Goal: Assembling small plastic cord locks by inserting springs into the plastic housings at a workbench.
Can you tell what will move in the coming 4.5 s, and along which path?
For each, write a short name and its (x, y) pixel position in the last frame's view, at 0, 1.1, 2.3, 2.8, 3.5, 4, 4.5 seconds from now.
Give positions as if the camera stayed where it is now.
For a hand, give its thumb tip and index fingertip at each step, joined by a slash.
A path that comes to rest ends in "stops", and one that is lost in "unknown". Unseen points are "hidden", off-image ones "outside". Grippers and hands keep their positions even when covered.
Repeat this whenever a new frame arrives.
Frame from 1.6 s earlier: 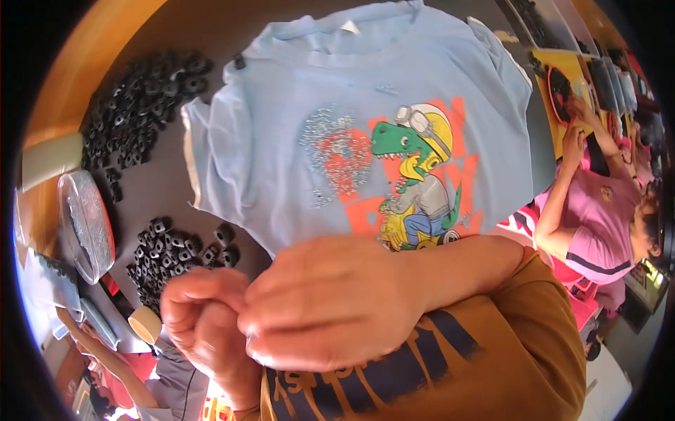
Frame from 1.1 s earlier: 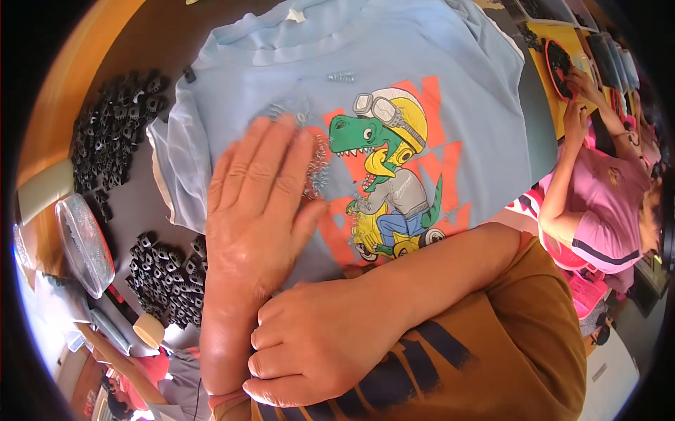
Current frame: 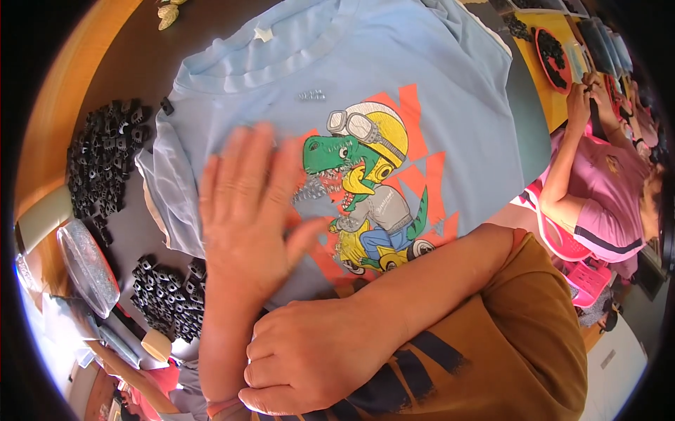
pile of small metal springs: (314, 187) (254, 184) stops
black cord lock housing: hidden hidden hidden (264, 219) (238, 284) (263, 280) (259, 286)
small metal spring: hidden hidden (209, 299) (200, 289) (225, 291) (242, 289) (257, 287)
left hand: (309, 220)/(284, 141) (288, 119)/(301, 90) (210, 308)/(198, 295) (204, 297)/(186, 281) (222, 296)/(200, 287) (229, 310)/(208, 302) (103, 228)/(100, 217)
right hand: (283, 406)/(269, 390) (282, 408)/(282, 391) (240, 307)/(221, 297) (252, 236)/(245, 212) (252, 298)/(211, 283) (270, 291)/(242, 279) (274, 291)/(240, 288)

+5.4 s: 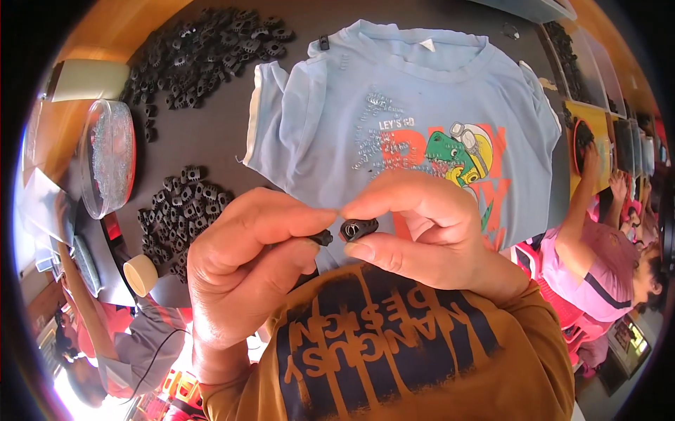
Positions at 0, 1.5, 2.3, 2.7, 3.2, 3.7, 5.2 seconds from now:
black cord lock housing: (359, 228) (352, 218) (372, 201) hidden hidden hidden hidden
black cord lock plunger: (321, 238) (341, 215) (362, 198) hidden hidden hidden hidden
black cord lock housing: hidden hidden hidden hidden hidden (206, 107) (283, 324)
left hand: (306, 252)/(319, 224) (343, 241)/(329, 201) (345, 230)/(312, 178) (315, 241)/(312, 219) (196, 132)/(194, 116) (204, 117)/(199, 108) (294, 151)/(293, 140)
right hand: (355, 252)/(347, 217) (365, 233)/(352, 215) (401, 209)/(379, 188) unknown

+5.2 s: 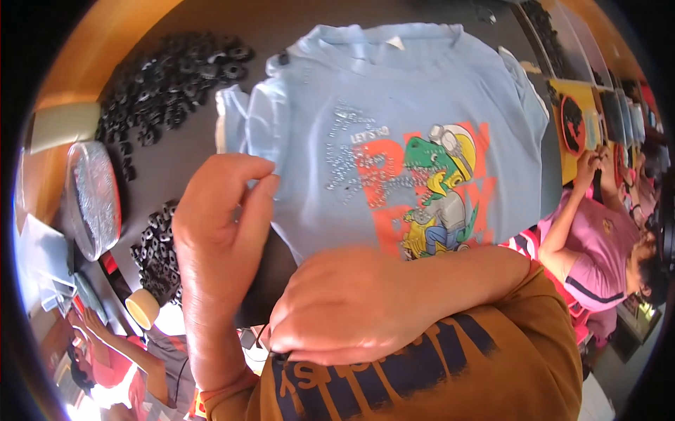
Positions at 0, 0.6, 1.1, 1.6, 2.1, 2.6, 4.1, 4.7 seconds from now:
black cord lock housing: (278, 356) (283, 377) (304, 263) (300, 245) (297, 254) (295, 259) (296, 267) (294, 270)
small metal spring: hidden hidden (257, 240) (270, 251) (284, 256) (288, 260) hidden (282, 272)
black cord lock plunger: hidden hidden hidden hidden hidden hidden (278, 271) (256, 292)
left hand: (265, 183)/(262, 173) (314, 174)/(316, 164) (246, 237)/(237, 221) (266, 263)/(249, 250) (270, 268)/(266, 253) (179, 134)/(179, 122) (261, 280)/(264, 250) (260, 306)/(242, 280)
right hand: (303, 350)/(281, 341) (312, 370)/(292, 356) (311, 292)/(303, 262) (309, 269)/(300, 238) (304, 270)/(297, 247) (308, 275)/(295, 248) (300, 284)/(296, 263) (308, 285)/(293, 265)

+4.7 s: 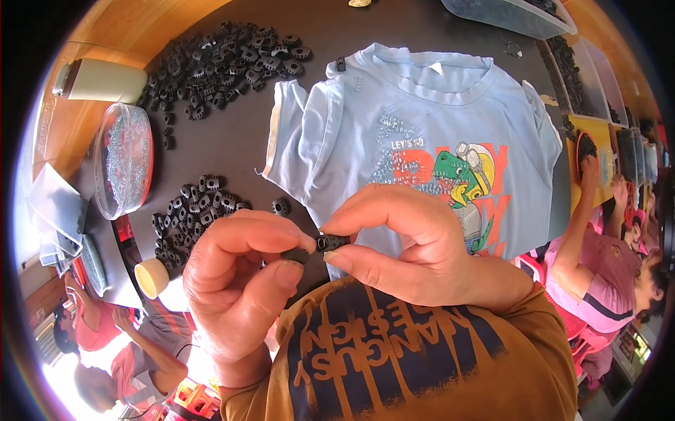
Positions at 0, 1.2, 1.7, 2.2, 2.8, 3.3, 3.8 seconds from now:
black cord lock housing: (333, 242) (331, 249) (335, 241) (305, 179) hidden hidden hidden
black cord lock plunger: (296, 255) (319, 247) (307, 209) (295, 168) hidden hidden hidden
left hand: (295, 271)/(287, 240) (308, 258)/(308, 237) (337, 251)/(321, 229) (302, 197)/(296, 144) outside (224, 92)/(228, 79) (242, 99)/(246, 82)
right hand: (342, 260)/(334, 236) (340, 263)/(336, 245) (341, 254)/(329, 246) (347, 229)/(314, 198) (326, 257)/(304, 242) (335, 288)/(312, 272) (334, 271)/(321, 259)

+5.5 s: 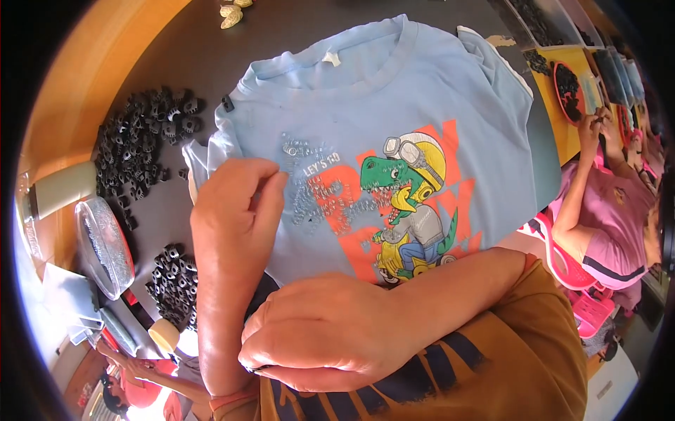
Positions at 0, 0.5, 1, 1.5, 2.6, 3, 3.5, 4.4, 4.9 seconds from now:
black cord lock housing: (256, 368) (260, 335) (267, 288) (262, 269) (251, 282) (254, 286) (262, 309) (255, 289) (253, 285)
small metal spring: hidden hidden (219, 271) (247, 307) (245, 293) (245, 288) (253, 311) (248, 291) (247, 286)
left hand: (272, 186)/(266, 180) (247, 126)/(240, 127) (210, 285)/(207, 275) (239, 325)/(233, 317) (241, 298)/(230, 298) (216, 286)/(205, 276) (197, 162)/(192, 144) (185, 186)/(182, 172) (215, 294)/(210, 270)
right hand: (273, 370)/(271, 360) (265, 348)/(240, 333) (269, 304)/(246, 283) (265, 294)/(241, 275) (258, 291)/(232, 278) (264, 304)/(239, 281) (273, 326)/(249, 302) (266, 309)/(246, 285) (265, 304)/(244, 285)

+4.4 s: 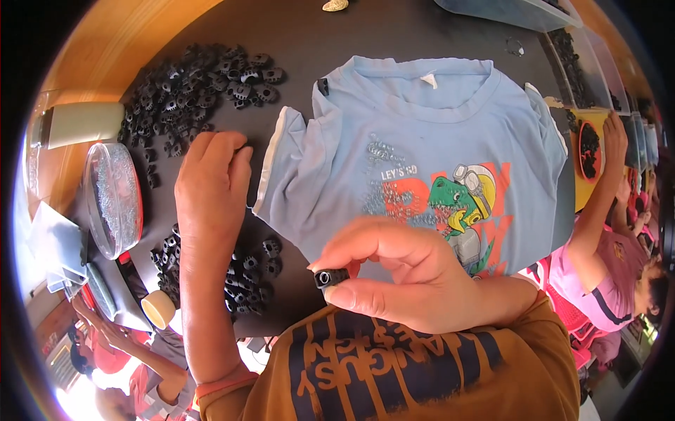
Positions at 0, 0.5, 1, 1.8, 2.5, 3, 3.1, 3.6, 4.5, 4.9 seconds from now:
black cord lock plunger: hidden (293, 273) (308, 282) (316, 276) hidden hidden hidden hidden hidden hidden
small black cord lock part: hidden hidden hidden hidden hidden hidden hidden (217, 139) (307, 285) (358, 347)
left hand: (239, 155)/(239, 139) (283, 277)/(280, 250) (298, 295)/(302, 274) (316, 290)/(307, 262) (322, 273)/(306, 257) (310, 284)/(306, 266) (304, 283)/(300, 266) (213, 152)/(210, 139) (341, 333)/(356, 309) (347, 350)/(362, 345)
right hand: (338, 300)/(323, 273) (338, 295)/(319, 273) (338, 299)/(320, 279) (335, 298)/(325, 278) (332, 291)/(319, 272) outside outside (388, 290)/(392, 252) (364, 286)/(350, 267) (297, 268)/(271, 255)

